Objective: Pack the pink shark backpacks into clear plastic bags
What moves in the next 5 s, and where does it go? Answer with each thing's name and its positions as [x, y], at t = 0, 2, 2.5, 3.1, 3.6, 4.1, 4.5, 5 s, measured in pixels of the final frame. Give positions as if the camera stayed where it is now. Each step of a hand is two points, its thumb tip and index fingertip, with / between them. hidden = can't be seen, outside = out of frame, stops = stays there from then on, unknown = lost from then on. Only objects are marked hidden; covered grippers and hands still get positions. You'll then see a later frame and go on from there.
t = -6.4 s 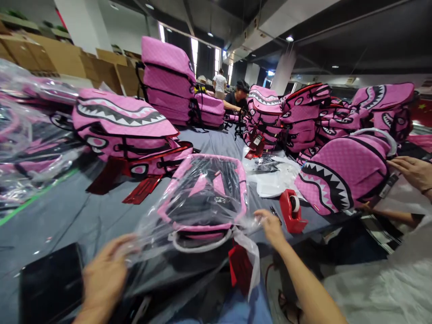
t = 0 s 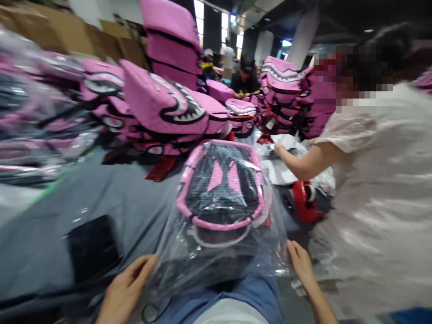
clear plastic bag: [219, 216] hidden [220, 199] [217, 197] [216, 201] [219, 198] stops
left hand: [156, 257]/[157, 260] [179, 226]/[173, 214] [207, 229]/[205, 233] [207, 226]/[202, 229] [205, 236]/[205, 235] [204, 227]/[202, 231] [213, 216]/[204, 222] [211, 214]/[203, 222]

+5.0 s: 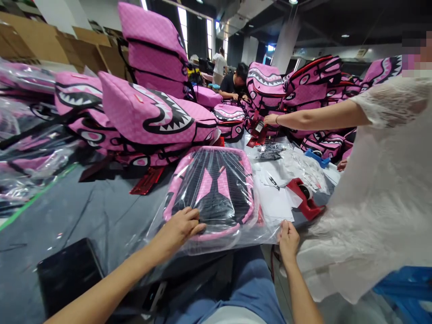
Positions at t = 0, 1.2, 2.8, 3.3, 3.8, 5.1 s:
clear plastic bag: [213, 205] [212, 201] hidden hidden [213, 203] [205, 202]
left hand: [205, 226]/[197, 235] [209, 236]/[193, 241] unknown
right hand: [286, 219]/[279, 227] [220, 222]/[226, 224] [319, 198]/[317, 201] [320, 200]/[326, 208] [317, 217]/[318, 230] [235, 205]/[237, 203]

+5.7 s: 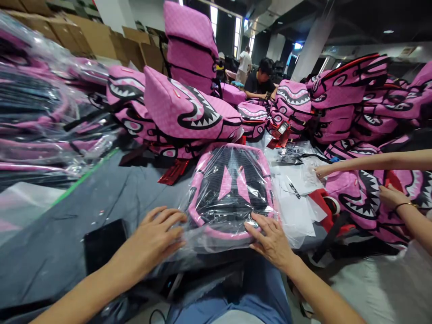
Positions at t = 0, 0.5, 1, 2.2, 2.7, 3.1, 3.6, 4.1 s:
left hand: [187, 239]/[181, 238] [163, 233]/[161, 247] [205, 232]/[199, 222] unknown
right hand: [250, 241]/[245, 224] [254, 237]/[246, 224] [254, 235]/[245, 223] [356, 226]/[351, 226] [352, 223]/[353, 227] [342, 227]/[344, 243] [212, 236]/[220, 236] [214, 218]/[219, 212]

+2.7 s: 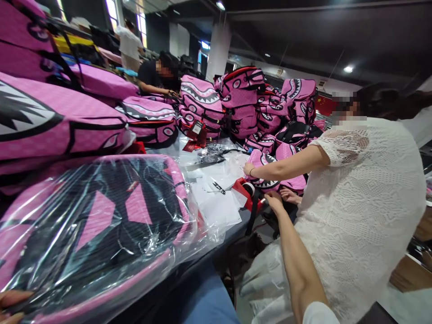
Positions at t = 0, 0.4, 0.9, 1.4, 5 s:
clear plastic bag: hidden hidden [87, 243] [99, 239] hidden
pink shark backpack: [54, 121] [54, 121] [54, 121] [54, 121] [108, 260]
right hand: [265, 196]/[266, 199] [257, 204]/[261, 215] outside/[59, 319] [63, 289]/[75, 273] [187, 190]/[190, 197]

